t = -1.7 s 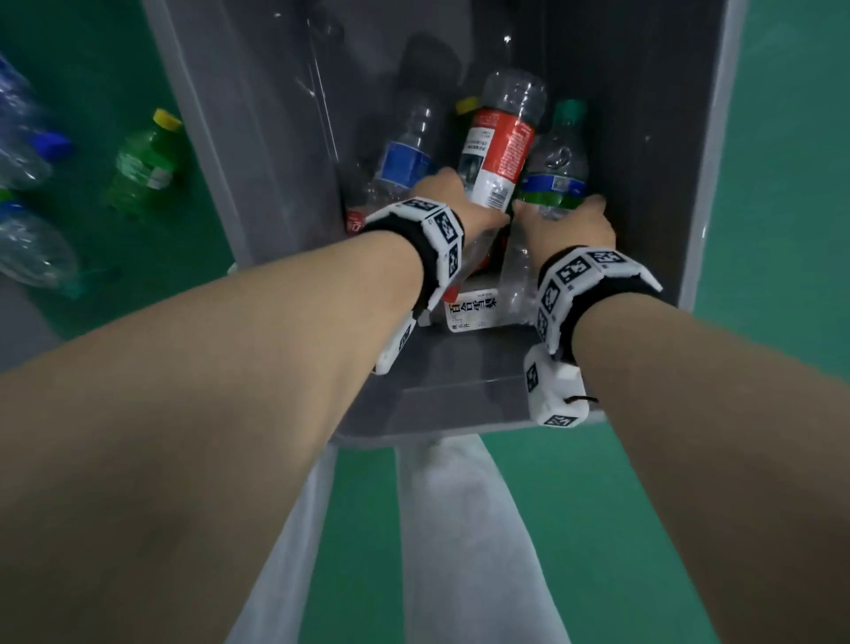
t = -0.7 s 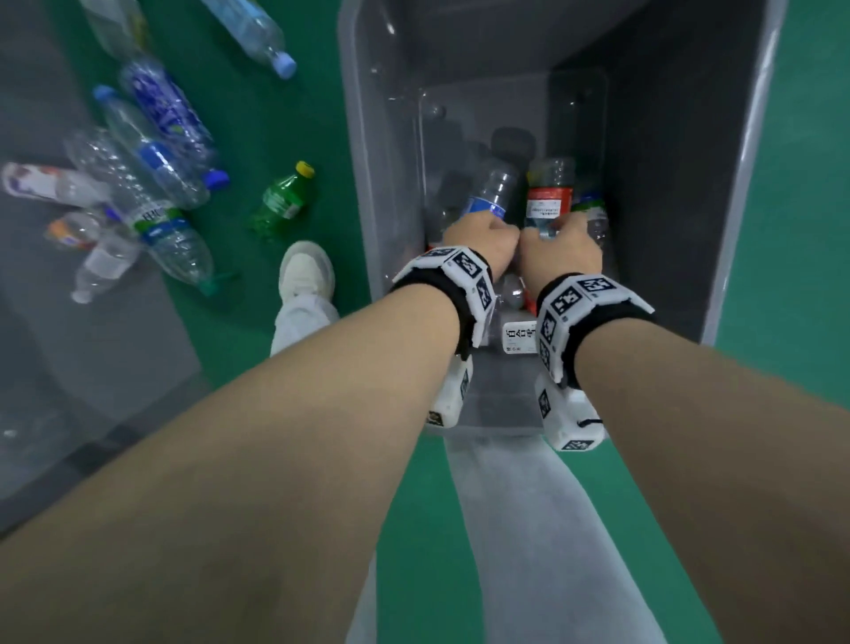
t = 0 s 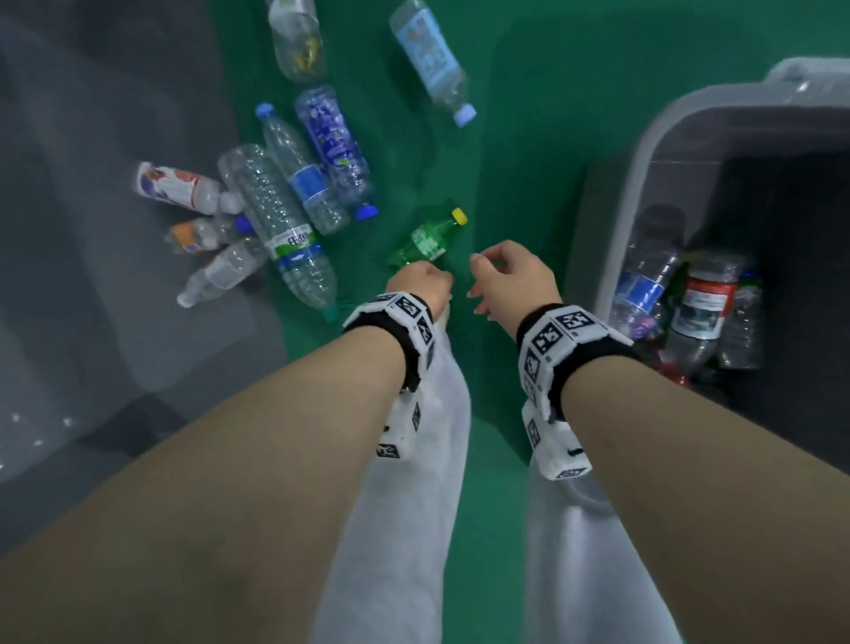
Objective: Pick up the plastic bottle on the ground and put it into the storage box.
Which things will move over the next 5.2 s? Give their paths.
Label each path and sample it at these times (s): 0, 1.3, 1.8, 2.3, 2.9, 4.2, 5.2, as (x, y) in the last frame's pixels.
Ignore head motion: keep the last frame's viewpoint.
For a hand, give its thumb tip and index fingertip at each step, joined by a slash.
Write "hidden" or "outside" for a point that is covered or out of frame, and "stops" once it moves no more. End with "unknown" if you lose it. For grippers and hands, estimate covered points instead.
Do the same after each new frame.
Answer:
green soda bottle with yellow cap: (429, 239) (427, 236) (501, 243) (690, 284) (693, 302) (714, 200) (714, 200)
clear bottle with blue label and blue cap: (304, 173) (317, 193) (425, 180) (664, 220) (647, 246) (625, 237) (625, 237)
left hand: (452, 281)/(454, 294) (363, 240)/(352, 212) (450, 262)/(400, 202) (683, 350)/(630, 259) (694, 313)/(633, 272) (576, 259)/(575, 268) (350, 178)/(320, 189)
right hand: (469, 254)/(470, 265) (410, 242)/(414, 208) (475, 265)/(561, 228) (690, 325)/(729, 289) (711, 319)/(726, 310) (600, 274)/(590, 281) (425, 121)/(433, 114)

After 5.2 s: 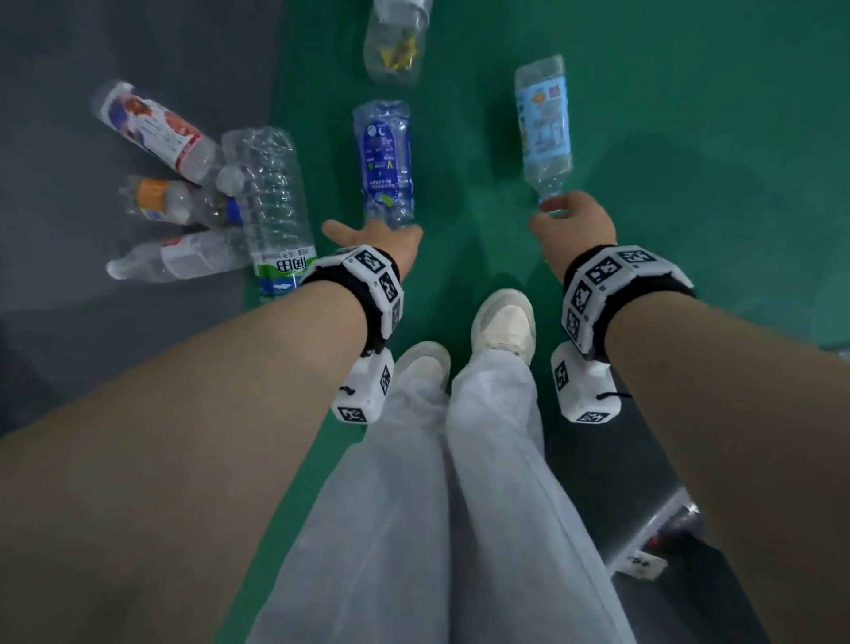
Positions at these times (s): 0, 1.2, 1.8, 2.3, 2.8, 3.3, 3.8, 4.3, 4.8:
dark blue Mizone bottle: (385, 166) (475, 239) (750, 511) (721, 574) (664, 507) (677, 498) stops
clear bottle with light blue label: (545, 129) (557, 277) (791, 558) (738, 602) (689, 519) (692, 509) stops
left hand: (415, 234)/(366, 224) (494, 330)/(435, 279) (773, 629)/(691, 520) outside/(677, 581) (663, 558)/(634, 528) (711, 570)/(695, 558) (337, 365)/(341, 369) (197, 287)/(193, 250) (215, 278)/(189, 242)
right hand: (534, 213)/(539, 204) (513, 333)/(559, 323) (755, 623)/(752, 577) (712, 631)/(721, 629) (670, 567)/(666, 545) (719, 593)/(703, 565) (428, 391)/(415, 388) (266, 283)/(312, 262) (249, 274)/(323, 245)

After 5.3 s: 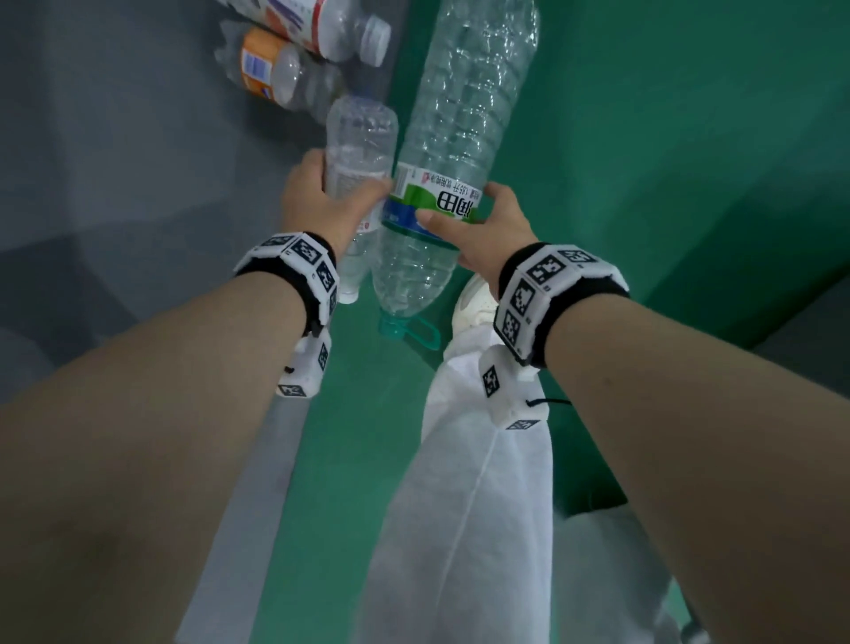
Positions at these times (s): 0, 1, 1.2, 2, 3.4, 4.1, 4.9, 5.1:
slim clear bottle with white cap and pale label: (356, 186) (769, 441) outside outside (810, 534) hidden hidden hidden
large clear water bottle with green cap: (448, 157) outside outside outside outside stops
left hand: (393, 178)/(357, 167) outside outside outside outside/(801, 560) (829, 429)/(793, 435) (338, 220)/(353, 231) (339, 208)/(348, 220)
right hand: (421, 218)/(479, 192) outside outside outside outside outside (500, 142)/(485, 145) (432, 110)/(423, 117)

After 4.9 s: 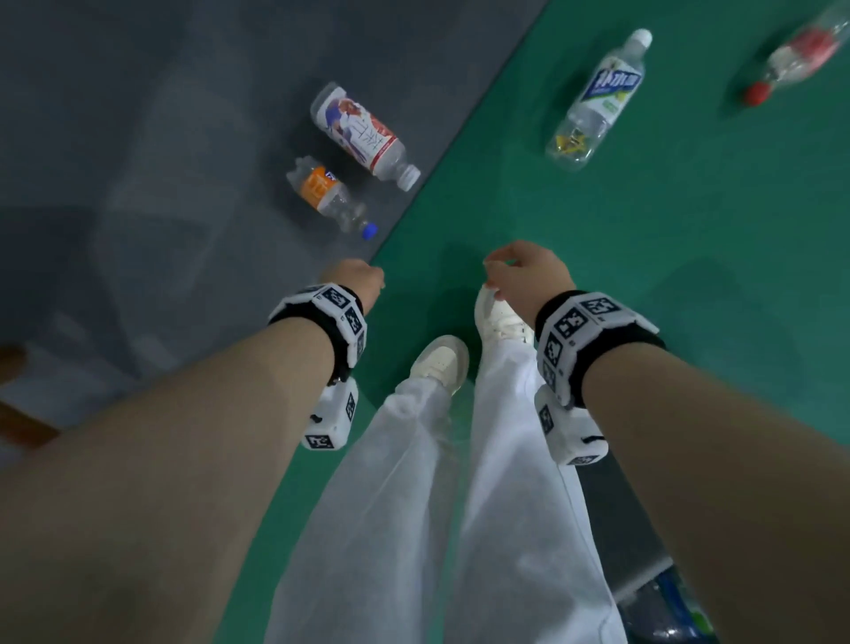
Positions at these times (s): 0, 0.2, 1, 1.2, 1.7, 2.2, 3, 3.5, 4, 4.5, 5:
small bottle with orange label and blue cap: (329, 195) (329, 195) (333, 207) (350, 230) (445, 265) (652, 372) (692, 619) (633, 581) (633, 589) stops
tea bottle with white illustrated label: (364, 135) (364, 135) (403, 147) (416, 173) (512, 275) (697, 404) outside (612, 619) (635, 638) hidden hidden
left hand: (378, 276)/(379, 284) (371, 268)/(370, 276) (356, 219)/(369, 219) (371, 233)/(383, 238) (469, 303)/(472, 280) (684, 443)/(675, 405) outside (616, 621)/(619, 603) (661, 636)/(643, 610) (839, 568)/(808, 554) (828, 304)/(790, 307)
right hand: (493, 263)/(483, 260) (455, 234)/(447, 234) (398, 210)/(398, 209) (410, 232)/(418, 217) (524, 303)/(550, 309) (684, 493)/(716, 488) outside (619, 630)/(602, 614) (662, 641)/(633, 628) (814, 588)/(801, 586) outside

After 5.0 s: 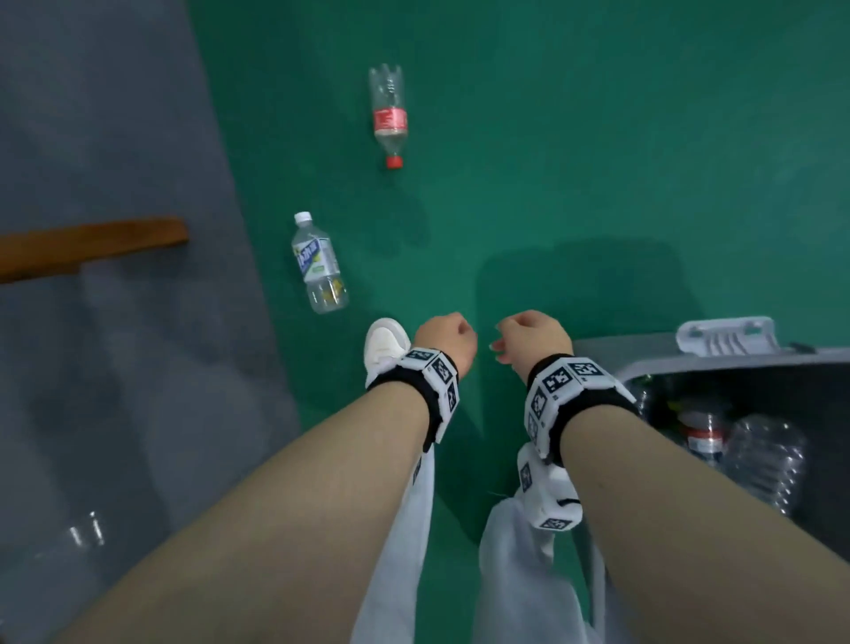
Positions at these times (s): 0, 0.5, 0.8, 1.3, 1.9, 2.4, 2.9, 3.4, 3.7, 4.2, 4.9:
white-capped bottle with blue, white and green label: (319, 263) (319, 263) (319, 263) (333, 239) (343, 233) (361, 247) (477, 314) (635, 491) (690, 533) (625, 500) (409, 578)
clear cola bottle with red label and red cap: (389, 116) (389, 116) (389, 116) (393, 107) (391, 154) (430, 236) (526, 370) (711, 610) outside (677, 622) outside
left hand: (462, 326)/(463, 331) (326, 266)/(322, 273) (326, 275)/(293, 287) (349, 260)/(319, 262) (351, 255)/(320, 252) (360, 284)/(331, 264) (478, 371)/(463, 327) (669, 602)/(665, 542) (739, 643)/(713, 578) (672, 601)/(651, 546) (615, 533)/(614, 505)
right hand: (503, 322)/(493, 331) (379, 218)/(376, 227) (382, 166)/(396, 166) (366, 126)/(404, 123) (374, 183)/(394, 176) (403, 268)/(446, 251) (479, 396)/(527, 366) (696, 596)/(693, 581) (732, 635)/outside (686, 610)/(672, 627) (626, 570)/(630, 558)

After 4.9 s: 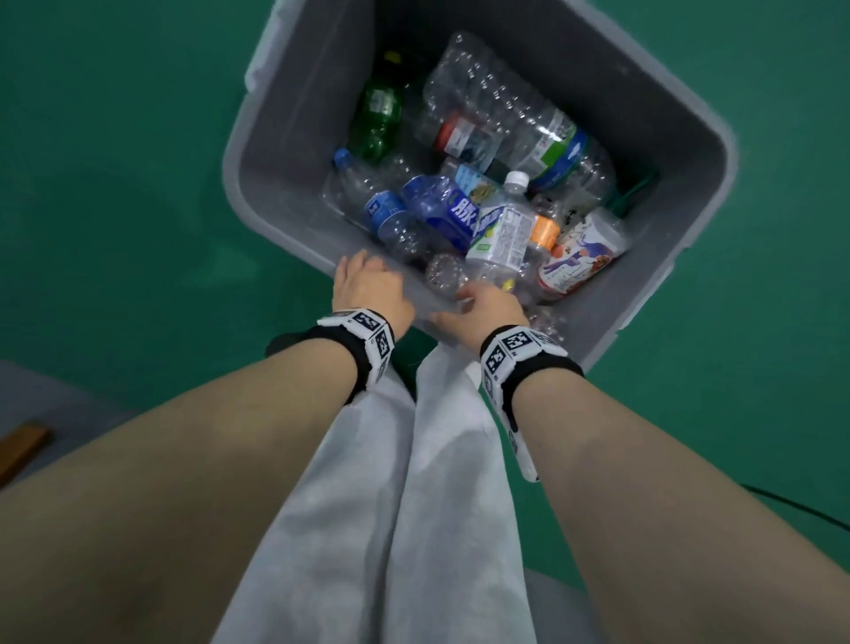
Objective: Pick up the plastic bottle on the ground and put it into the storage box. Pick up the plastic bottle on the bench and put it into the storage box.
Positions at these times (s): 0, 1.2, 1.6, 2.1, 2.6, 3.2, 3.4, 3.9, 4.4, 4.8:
gray plastic storage box: (478, 159) (449, 231) (383, 339) (319, 471) (297, 511) (273, 596) stops
left hand: (399, 297)/(397, 275) (357, 370)/(364, 347) (315, 461)/(321, 439) (271, 562)/(286, 562) (286, 581)/(295, 561) outside outside outside outside outside
right hand: (430, 315)/(452, 299) (456, 394)/(447, 385) (403, 485)/(401, 473) (357, 578)/(360, 566) (357, 592)/(363, 580) outside outside outside outside outside

